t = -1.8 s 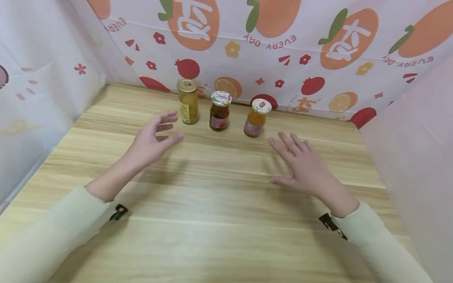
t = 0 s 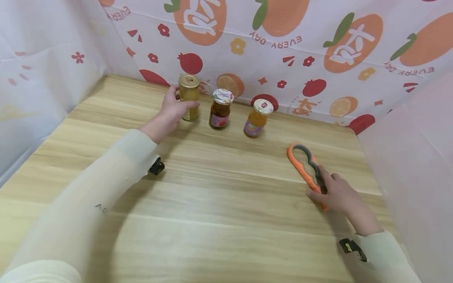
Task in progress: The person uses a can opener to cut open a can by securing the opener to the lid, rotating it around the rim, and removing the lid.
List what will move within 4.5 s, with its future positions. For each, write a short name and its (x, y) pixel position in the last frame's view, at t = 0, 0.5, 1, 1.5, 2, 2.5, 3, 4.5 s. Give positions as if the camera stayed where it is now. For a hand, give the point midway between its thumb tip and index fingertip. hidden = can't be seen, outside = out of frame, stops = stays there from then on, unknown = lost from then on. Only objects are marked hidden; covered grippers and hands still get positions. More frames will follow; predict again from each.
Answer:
tall glass jar of yellow fruit: (190, 101) (189, 102) (187, 111) (192, 125) (200, 139) (209, 156) (216, 172) (218, 177)
gold metal jar lid: (189, 81) (189, 82) (187, 92) (192, 106) (201, 122) (212, 141) (219, 158) (220, 159)
orange and grey jar opener: (307, 172) (308, 171) (294, 169) (282, 167) (281, 167) (280, 167) (279, 165) (228, 157)
left hand: (178, 93) (180, 94) (178, 103) (185, 118) (192, 134) (203, 153) (209, 170) (214, 173)
right hand: (303, 179) (301, 177) (292, 176) (279, 176) (276, 176) (277, 175) (282, 173) (237, 164)

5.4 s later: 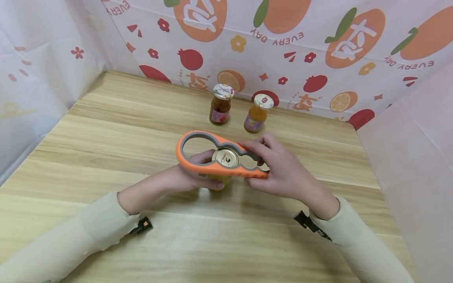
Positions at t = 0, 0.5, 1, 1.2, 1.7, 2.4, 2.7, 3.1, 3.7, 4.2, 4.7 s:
gold metal jar lid: (226, 159) (226, 159) (226, 160) (226, 160) (226, 159) (226, 158) (226, 158) (226, 158) (225, 158) (236, 151) (234, 149)
orange and grey jar opener: (222, 158) (221, 159) (220, 159) (219, 159) (218, 160) (216, 163) (217, 164) (217, 165) (216, 165) (226, 159) (224, 154)
left hand: (220, 169) (221, 169) (226, 168) (225, 169) (224, 169) (223, 168) (222, 162) (222, 167) (223, 167) (225, 160) (221, 168)
right hand: (230, 162) (227, 164) (231, 162) (230, 163) (230, 160) (224, 151) (222, 146) (219, 143) (218, 142) (226, 134) (232, 135)

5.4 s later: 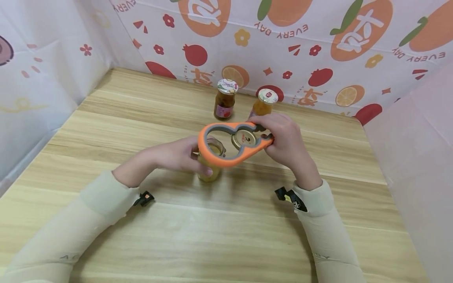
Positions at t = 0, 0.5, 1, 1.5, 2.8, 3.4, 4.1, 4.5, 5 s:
tall glass jar of yellow fruit: (210, 161) (200, 153) (189, 142) (180, 137) (167, 131) stops
gold metal jar lid: (244, 139) (246, 139) (246, 138) (245, 138) (245, 138) (244, 141) (244, 143) (237, 146) (230, 152)
orange and grey jar opener: (235, 143) (237, 141) (237, 139) (237, 140) (236, 141) (235, 143) (235, 146) (228, 150) (220, 157)
left hand: (205, 163) (194, 151) (181, 142) (173, 136) (160, 125) (119, 66) (192, 123) (216, 145) (211, 145)
right hand: (245, 129) (245, 128) (245, 128) (245, 128) (244, 129) (244, 130) (244, 130) (235, 133) (226, 137)

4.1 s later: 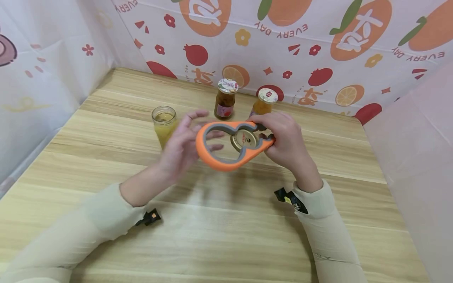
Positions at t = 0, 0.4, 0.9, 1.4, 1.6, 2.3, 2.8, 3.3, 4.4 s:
gold metal jar lid: (244, 141) (237, 144) (230, 150) (229, 151) (229, 151) (230, 153) (220, 168) (200, 163) (179, 158)
orange and grey jar opener: (235, 144) (228, 148) (221, 155) (219, 156) (219, 156) (231, 146) (238, 138) stops
left hand: (193, 121) (216, 142) (211, 143) (212, 141) (213, 142) (218, 150) (212, 164) (190, 164) (171, 159)
right hand: (244, 128) (235, 131) (226, 135) (224, 136) (223, 136) (240, 129) (247, 124) stops

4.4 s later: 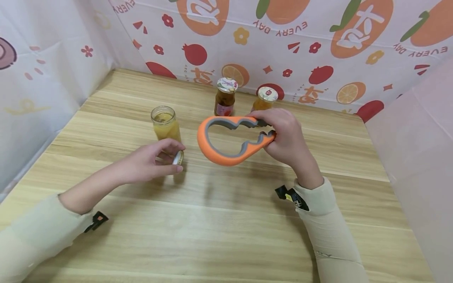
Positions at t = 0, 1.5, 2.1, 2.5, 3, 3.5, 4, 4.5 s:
gold metal jar lid: (178, 159) (166, 168) (165, 168) (164, 168) (163, 168) (162, 167) stops
orange and grey jar opener: (236, 139) (233, 141) (233, 141) (233, 141) (234, 140) (240, 134) (252, 125) (259, 120)
left hand: (170, 160) (160, 172) (159, 171) (158, 170) (159, 171) (183, 147) (228, 115) (217, 92)
right hand: (245, 124) (243, 126) (243, 126) (242, 126) (243, 126) (248, 122) (256, 118) (263, 114)

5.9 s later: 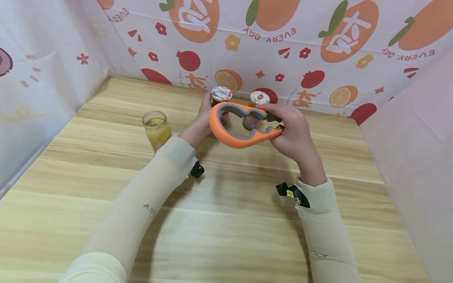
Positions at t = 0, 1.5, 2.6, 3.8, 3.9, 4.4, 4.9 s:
orange and grey jar opener: (246, 124) (239, 129) (225, 144) (217, 152) stops
dark red jam jar with white patterned lid: (221, 104) (227, 138) (223, 158) (220, 161) stops
left hand: (211, 100) (237, 117) (228, 151) (224, 151) stops
right hand: (250, 119) (243, 121) (231, 134) (224, 140) (224, 141) (227, 142) (228, 142)

